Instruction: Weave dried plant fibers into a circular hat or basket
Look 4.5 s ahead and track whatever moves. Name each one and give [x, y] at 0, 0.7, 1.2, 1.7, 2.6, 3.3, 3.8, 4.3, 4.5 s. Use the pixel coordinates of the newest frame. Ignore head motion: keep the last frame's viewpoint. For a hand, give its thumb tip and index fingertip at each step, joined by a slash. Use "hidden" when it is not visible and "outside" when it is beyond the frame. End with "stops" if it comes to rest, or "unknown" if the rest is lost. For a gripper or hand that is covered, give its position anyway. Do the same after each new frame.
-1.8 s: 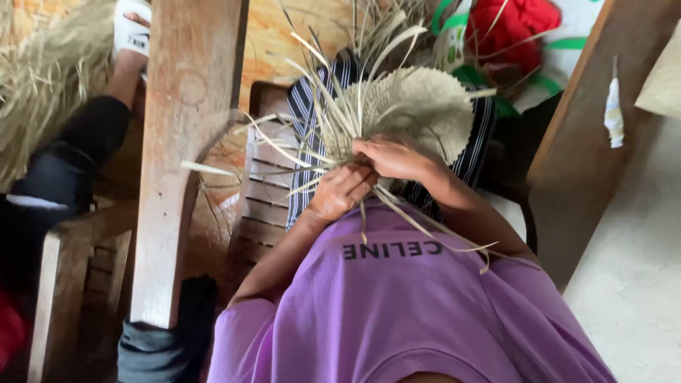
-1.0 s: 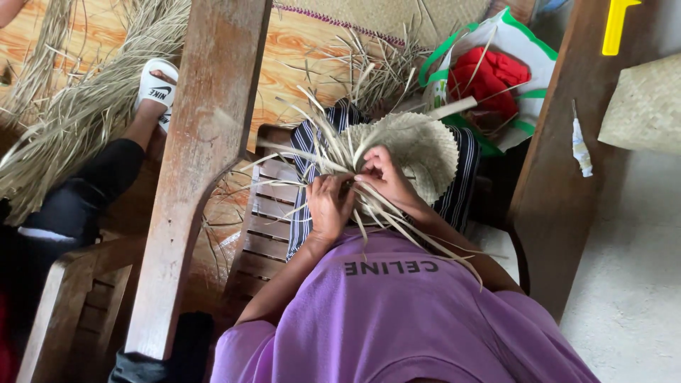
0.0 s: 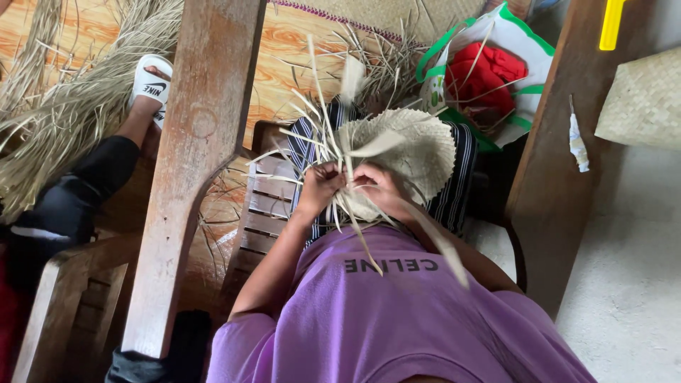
small half-woven straw basket with loose strands: [349, 181] [341, 180] [344, 179] [346, 161] [345, 162] [348, 155] [353, 160] [352, 152] [349, 163]
left hand: [349, 177]/[348, 179] [349, 169]/[351, 161] [355, 161]/[354, 161] [358, 150]/[354, 146] [321, 160]/[301, 148] [334, 152]/[331, 156] [344, 157]/[342, 153] [339, 156]/[341, 154] [336, 167]/[338, 168]
right hand: [353, 188]/[353, 179] [342, 195]/[335, 184] [346, 171]/[347, 164] [349, 172]/[345, 166] [339, 178]/[354, 141] [347, 171]/[353, 130] [351, 185]/[352, 140] [356, 173]/[360, 124] [344, 184]/[361, 131]

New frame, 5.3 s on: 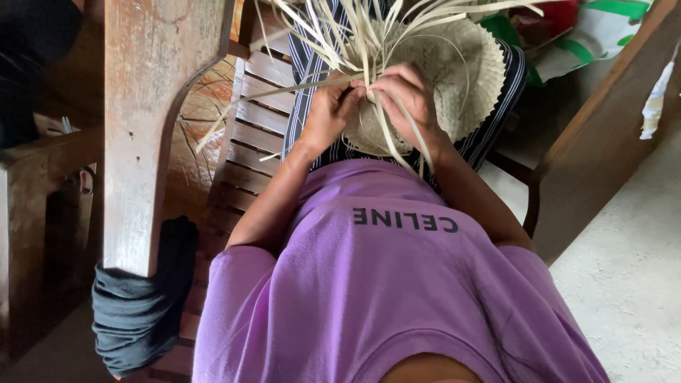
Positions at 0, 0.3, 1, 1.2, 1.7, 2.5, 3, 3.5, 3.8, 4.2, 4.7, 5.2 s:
small half-woven straw basket with loose strands: [370, 90] [370, 84] [376, 89] [376, 88] [375, 89] [373, 92] [376, 102] [381, 103] [381, 107] [385, 112] [387, 107] [379, 103]
left hand: [363, 92]/[368, 88] [364, 95]/[369, 83] [369, 90]/[372, 97] [369, 98]/[367, 95] [378, 95]/[373, 104] [363, 81]/[373, 89] [376, 106]/[384, 103] [375, 97]/[380, 94] [371, 96]/[377, 103] [387, 117]/[391, 103] [373, 86]/[374, 96] [374, 86]/[376, 98]
right hand: [372, 87]/[373, 85] [372, 85]/[368, 84] [370, 93]/[375, 90] [372, 84]/[375, 79] [378, 91]/[385, 93] [375, 109]/[374, 109] [375, 80]/[379, 78] [389, 80]/[380, 79] [377, 83]/[382, 83] [371, 78]/[376, 86] [383, 73]/[387, 78] [370, 85]/[375, 81]

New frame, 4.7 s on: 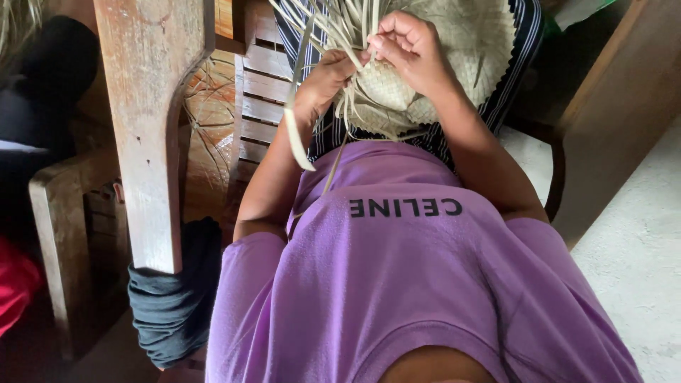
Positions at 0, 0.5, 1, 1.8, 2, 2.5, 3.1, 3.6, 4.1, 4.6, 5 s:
small half-woven straw basket with loose strands: [381, 77] [375, 75] [375, 85] [391, 102] [388, 99] [385, 106] [372, 38] [347, 37] outside outside outside
left hand: [365, 58]/[368, 68] [368, 59]/[373, 71] [381, 66]/[361, 88] [384, 93]/[360, 108] [379, 93]/[376, 92] [391, 85]/[378, 109] outside/[329, 27] [344, 11]/[338, 43] outside outside outside
right hand: [370, 40]/[375, 45] [361, 56]/[365, 51] [377, 116]/[366, 113] [383, 39]/[377, 40] [388, 92]/[375, 76] [385, 86]/[394, 81] [319, 27]/outside [331, 67]/[364, 5] [359, 8]/outside outside outside

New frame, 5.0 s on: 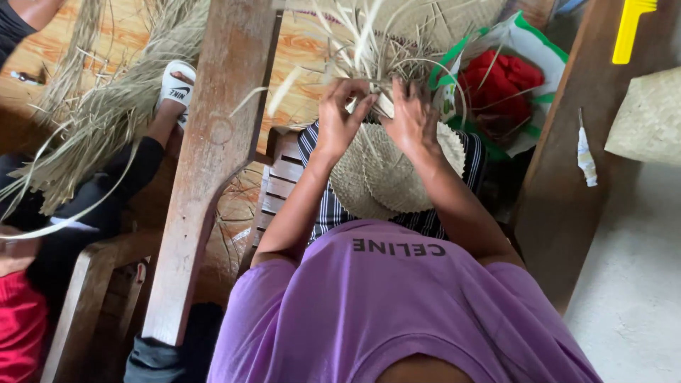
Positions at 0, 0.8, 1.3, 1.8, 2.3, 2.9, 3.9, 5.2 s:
small half-woven straw basket with loose strands: [383, 98] [371, 128] [363, 139] [361, 147] [358, 164] [350, 182] [357, 162] [361, 166]
left hand: [375, 95]/[367, 89] [319, 144]/[340, 163] [348, 140]/[345, 142] [349, 149]/[347, 155] [338, 178]/[342, 167] [328, 201]/[332, 203] [356, 168]/[353, 157] [352, 161]/[353, 163]
right hand: [381, 120]/[397, 79] [371, 147]/[379, 112] [369, 155]/[374, 122] [358, 163]/[371, 132] [358, 182]/[362, 138] [361, 183]/[355, 156] [364, 162]/[356, 155] [354, 181]/[365, 178]

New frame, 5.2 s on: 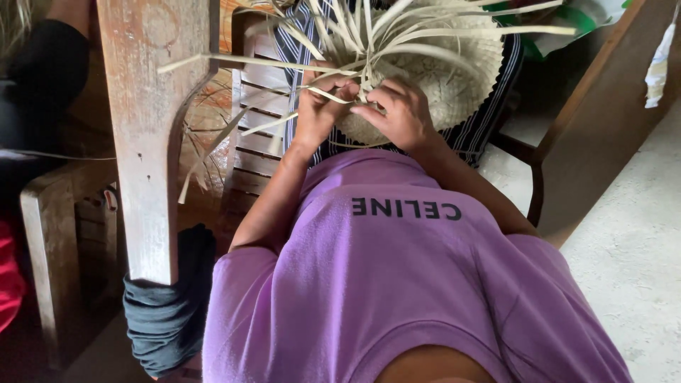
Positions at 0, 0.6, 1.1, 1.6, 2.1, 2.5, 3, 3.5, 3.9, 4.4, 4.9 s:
small half-woven straw basket with loose strands: [365, 87] [367, 89] [364, 90] [360, 95] [363, 96] [368, 99] [366, 87] [375, 96] [380, 88] [396, 46] [394, 46]
left hand: [354, 81]/[355, 83] [370, 100]/[368, 83] [360, 94]/[359, 86] [364, 96]/[355, 107] [356, 88]/[361, 94] [363, 102]/[365, 99] [372, 93]/[355, 97] [370, 95]/[377, 76] [377, 78]/[384, 77] outside/[337, 29] outside/[345, 33]
right hand: [354, 107]/[368, 102] [370, 88]/[366, 89] [365, 79]/[363, 70] [356, 73]/[354, 78] [364, 102]/[366, 101] [363, 81]/[360, 79] [358, 59]/[361, 62] [360, 64]/[373, 64] [372, 42]/[379, 44] outside outside

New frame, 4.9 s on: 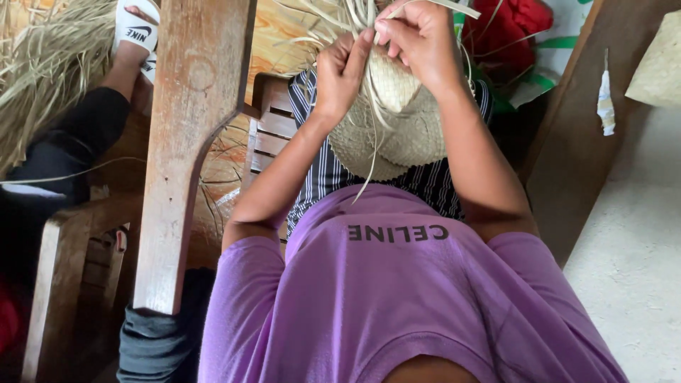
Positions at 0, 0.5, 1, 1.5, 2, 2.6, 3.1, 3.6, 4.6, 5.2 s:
small half-woven straw basket with loose strands: [392, 77] [380, 84] [379, 60] [375, 70] [369, 79] [374, 89] [378, 113] [375, 114] [359, 115] [348, 127]
left hand: [368, 36]/[354, 67] [350, 53]/[345, 85] [344, 36]/[323, 68] [348, 62]/[345, 65] [381, 54]/[356, 62] [371, 62]/[368, 72] [376, 92]/[360, 92] [367, 101]/[367, 91] [386, 146]/[392, 133] [324, 92]/[329, 87]
right hand: [381, 21]/[378, 27] [353, 59]/[357, 64] [394, 80]/[409, 27] [379, 110]/[396, 61] [357, 90]/[374, 45] [374, 65]/[376, 64] [392, 88]/[386, 82] [367, 101]/[366, 96] [348, 116]/[350, 115] [339, 137]/[342, 126]

